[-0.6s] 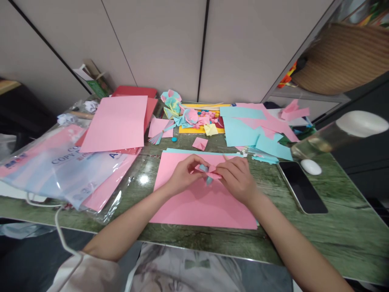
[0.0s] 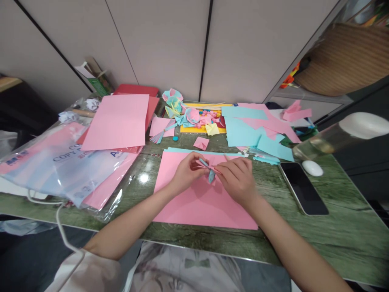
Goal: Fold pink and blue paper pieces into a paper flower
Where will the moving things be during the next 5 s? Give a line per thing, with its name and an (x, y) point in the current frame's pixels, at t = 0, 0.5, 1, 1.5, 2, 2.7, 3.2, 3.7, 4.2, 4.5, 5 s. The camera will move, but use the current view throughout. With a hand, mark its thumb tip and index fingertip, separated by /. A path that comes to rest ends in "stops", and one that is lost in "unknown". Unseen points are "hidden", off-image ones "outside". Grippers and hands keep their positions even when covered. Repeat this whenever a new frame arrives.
pink and blue paper flower: (209, 171) (209, 172) (207, 175) (208, 176) (208, 177) (207, 174) (209, 179) (209, 180) (208, 176) stops
left hand: (210, 171)/(205, 162) (211, 170)/(206, 162) (211, 174)/(208, 165) (210, 174)/(207, 167) (210, 172)/(206, 165) (207, 170)/(205, 165) (211, 178)/(212, 173) (213, 174)/(210, 174) (210, 171)/(207, 165) (210, 175)/(210, 168) (208, 173)/(207, 166)
right hand: (218, 172)/(215, 170) (216, 170)/(214, 169) (214, 172)/(215, 174) (215, 172)/(216, 175) (215, 172)/(214, 173) (220, 168)/(215, 170) (215, 169)/(213, 170) (214, 168)/(212, 167) (217, 179)/(216, 177) (219, 183)/(219, 184) (214, 174)/(214, 173)

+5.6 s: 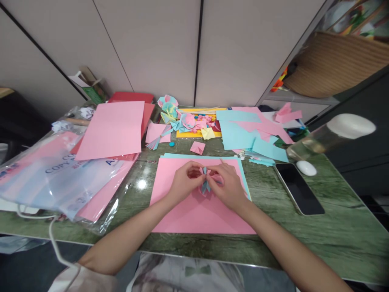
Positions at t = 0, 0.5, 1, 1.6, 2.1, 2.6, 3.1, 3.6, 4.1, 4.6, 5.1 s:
right hand: (210, 176)/(206, 170) (208, 175)/(205, 170) (208, 174)/(206, 170) (208, 174)/(206, 171) (208, 174)/(210, 174) (207, 175)/(206, 171) (212, 171)/(206, 168) (210, 172)/(209, 171) (212, 170)/(212, 173) (212, 173)/(212, 173) (211, 171)/(209, 163)

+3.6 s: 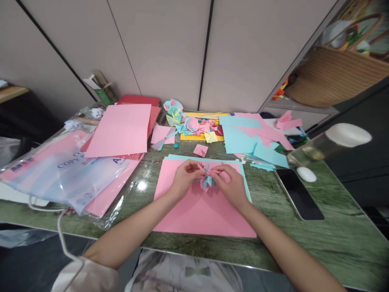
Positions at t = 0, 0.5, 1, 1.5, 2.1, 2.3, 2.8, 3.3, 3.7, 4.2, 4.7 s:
left hand: (205, 171)/(202, 167) (208, 174)/(205, 170) (211, 177)/(209, 172) (208, 173)/(203, 166) (209, 176)/(203, 176) (208, 175)/(202, 175) (207, 175)/(201, 175) (208, 174)/(203, 175) (208, 176)/(203, 176) (207, 176)/(204, 174) (205, 174)/(203, 174)
right hand: (213, 173)/(212, 172) (215, 172)/(215, 174) (215, 174)/(215, 174) (214, 172)/(212, 164) (213, 174)/(212, 165) (217, 173)/(213, 164) (218, 174)/(212, 167) (213, 173)/(213, 173) (211, 175)/(211, 177) (210, 180)/(206, 176) (209, 184)/(204, 172)

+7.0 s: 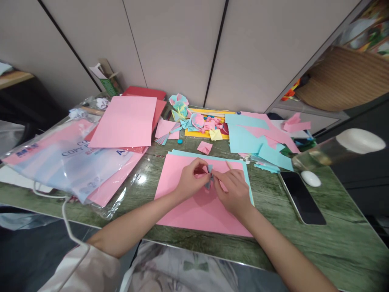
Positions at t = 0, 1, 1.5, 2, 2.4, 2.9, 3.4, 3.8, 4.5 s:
pink and blue paper flower: (210, 176) (208, 175) (209, 175) (205, 180) (201, 196) (201, 196) (203, 189) (203, 184) (205, 185)
left hand: (211, 174)/(210, 170) (208, 174)/(208, 167) (210, 175)/(210, 169) (208, 178)/(205, 174) (205, 194)/(203, 188) (205, 191)/(204, 191) (204, 183)/(206, 181) (207, 178)/(210, 179) (208, 179)/(207, 181)
right hand: (217, 179)/(212, 174) (216, 179)/(211, 172) (217, 180)/(212, 173) (218, 182)/(210, 177) (214, 191)/(207, 193) (212, 195)/(206, 195) (211, 187)/(208, 188) (211, 180)/(212, 185) (211, 179)/(214, 185)

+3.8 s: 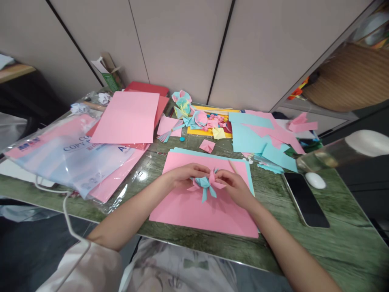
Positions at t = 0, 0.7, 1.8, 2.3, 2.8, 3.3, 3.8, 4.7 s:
pink and blue paper flower: (206, 182) (207, 184) (208, 179) (208, 181) (209, 181) (212, 178) stops
left hand: (210, 177)/(213, 178) (211, 178)/(209, 180) (210, 173)/(211, 171) (210, 175)/(211, 174) (212, 176)/(212, 173) (214, 174)/(213, 170) (210, 174)/(211, 167) (214, 175)/(217, 171)
right hand: (214, 179)/(215, 184) (214, 178)/(216, 184) (219, 181)/(219, 180) (215, 181)/(217, 181) (218, 183)/(219, 181) (221, 170)/(220, 170) (218, 172)/(217, 172) (219, 173)/(218, 174)

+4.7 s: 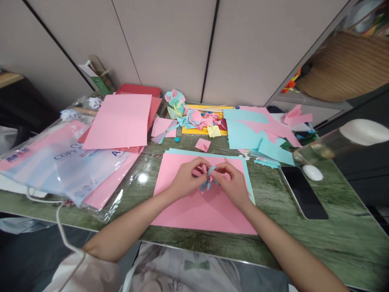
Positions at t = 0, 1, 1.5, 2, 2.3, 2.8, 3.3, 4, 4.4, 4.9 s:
left hand: (209, 175)/(212, 170) (202, 178)/(205, 170) (207, 179)/(210, 174) (208, 179)/(212, 175) (208, 179)/(211, 175) (211, 181)/(210, 174) (210, 179)/(207, 174) stops

